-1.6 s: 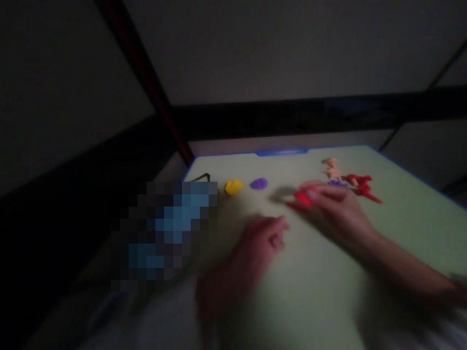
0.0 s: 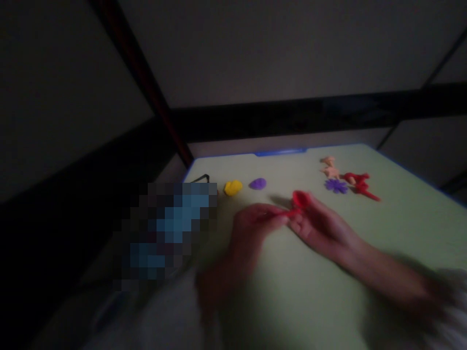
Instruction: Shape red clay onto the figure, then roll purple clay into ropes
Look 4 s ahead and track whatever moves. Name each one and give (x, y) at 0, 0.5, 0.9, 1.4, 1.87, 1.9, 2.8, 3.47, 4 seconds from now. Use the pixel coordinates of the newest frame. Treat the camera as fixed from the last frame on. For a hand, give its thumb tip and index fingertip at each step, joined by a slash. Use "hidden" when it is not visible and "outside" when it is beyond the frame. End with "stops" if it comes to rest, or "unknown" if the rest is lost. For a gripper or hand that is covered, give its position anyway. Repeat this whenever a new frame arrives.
red clay cap piece: (299, 200) (296, 202) (292, 203) (290, 203) (288, 205) (288, 206) (291, 209) stops
thin red clay stick: (290, 213) (283, 206) (277, 211) (276, 211) hidden hidden hidden hidden hidden
left hand: (285, 219)/(281, 214) (281, 210)/(278, 209) (285, 210)/(283, 212) (285, 210)/(284, 211) (285, 213)/(285, 206) (285, 213)/(284, 206) (285, 213)/(287, 212) (286, 216)/(290, 212) (288, 218)/(290, 214)
right hand: (306, 195)/(301, 194) (299, 199)/(295, 196) (296, 201)/(292, 198) (295, 202)/(290, 199) (292, 204)/(289, 200) (291, 204)/(289, 201) (295, 208)/(288, 197) (290, 210)/(283, 204) (288, 215)/(284, 205)

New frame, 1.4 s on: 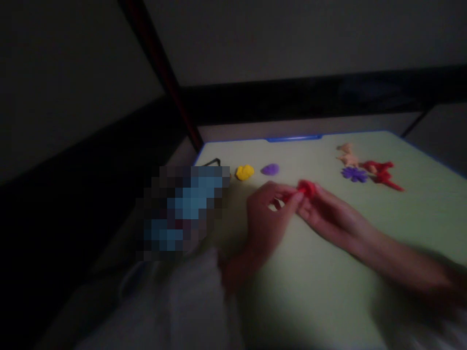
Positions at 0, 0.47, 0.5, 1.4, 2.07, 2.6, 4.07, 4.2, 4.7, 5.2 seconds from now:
red clay cap piece: (306, 188) (304, 190) (304, 190) (308, 193) (304, 195) (307, 194) (293, 188) (296, 190) (298, 187) (336, 185)
left hand: (301, 195)/(300, 196) (300, 198)/(299, 192) (299, 198)/(299, 192) (301, 198)/(302, 197) (301, 201)/(306, 198) (303, 203)/(305, 200) (297, 197)/(284, 179) (299, 199)/(286, 182) (303, 202)/(291, 182) (291, 200)/(281, 183)
right hand: (312, 187)/(307, 184) (310, 188)/(306, 185) (309, 188)/(306, 186) (314, 192)/(305, 181) (307, 195)/(300, 189) (305, 199)/(300, 189) (299, 206)/(313, 200) (295, 210)/(312, 203) (294, 208)/(313, 200) unknown

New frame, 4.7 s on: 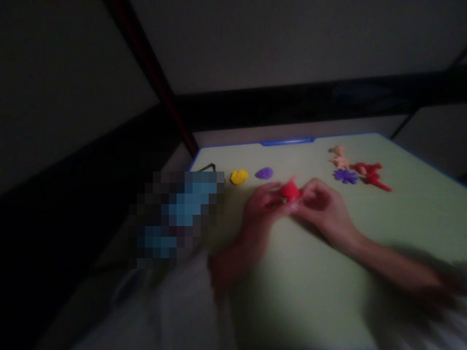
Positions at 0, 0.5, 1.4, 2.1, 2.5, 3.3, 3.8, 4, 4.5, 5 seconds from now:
red clay cap piece: (290, 191) (328, 187) (381, 182) (364, 190) (364, 192) (369, 184) (388, 180) stops
thin red clay stick: hidden hidden (397, 188) (382, 195) hidden hidden hidden hidden hidden hidden
left hand: (296, 205)/(284, 186) (285, 203)/(275, 186) stops

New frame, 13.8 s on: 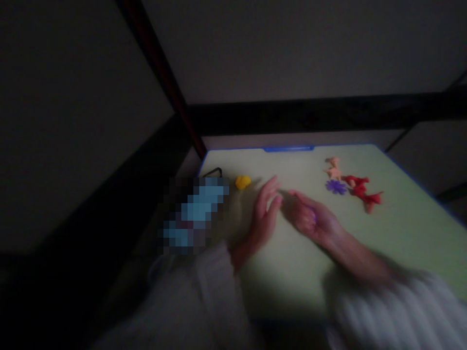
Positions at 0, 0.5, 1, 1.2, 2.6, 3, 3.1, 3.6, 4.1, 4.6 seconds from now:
purple clay lump: (312, 215) (287, 202) (275, 203) (270, 205) (312, 214) (296, 211) (293, 211) (275, 208) (263, 214) (284, 199)
right hand: (295, 194)/(294, 195) (276, 225)/(280, 191) (298, 199)/(299, 186) (302, 190)/(303, 187) (304, 190)/(306, 195) (305, 190)/(301, 187) (307, 188)/(299, 187) (295, 217)/(291, 186) (300, 190)/(300, 192) (300, 187)/(284, 195)

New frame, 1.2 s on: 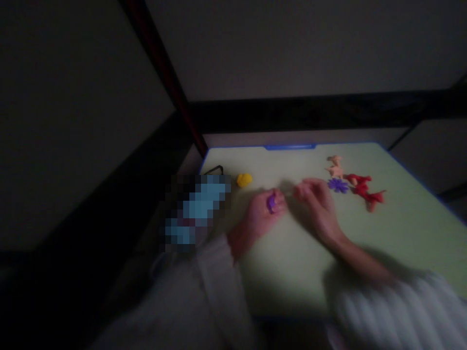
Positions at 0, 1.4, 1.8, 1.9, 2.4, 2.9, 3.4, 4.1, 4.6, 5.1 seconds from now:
purple clay lump: (271, 203) (314, 212) (298, 209) (294, 209) (276, 206) (265, 212) (285, 196) (319, 212) (300, 202) (273, 204)
left hand: (273, 185)/(281, 188) (267, 186)/(280, 185) (276, 193)/(282, 191) (278, 193)/(286, 190) (277, 192)/(284, 188) (261, 183)/(261, 207) (283, 195)/(289, 186) (274, 190)/(290, 193) (282, 192)/(295, 193) (268, 188)/(278, 192)
right hand: (303, 188)/(304, 185) (305, 188)/(308, 193) (306, 188)/(302, 185) (308, 186)/(301, 185) (296, 214)/(292, 183) (302, 188)/(301, 190) (301, 185)/(285, 193) (309, 183)/(309, 192) (304, 191)/(292, 183) (309, 192)/(305, 181)

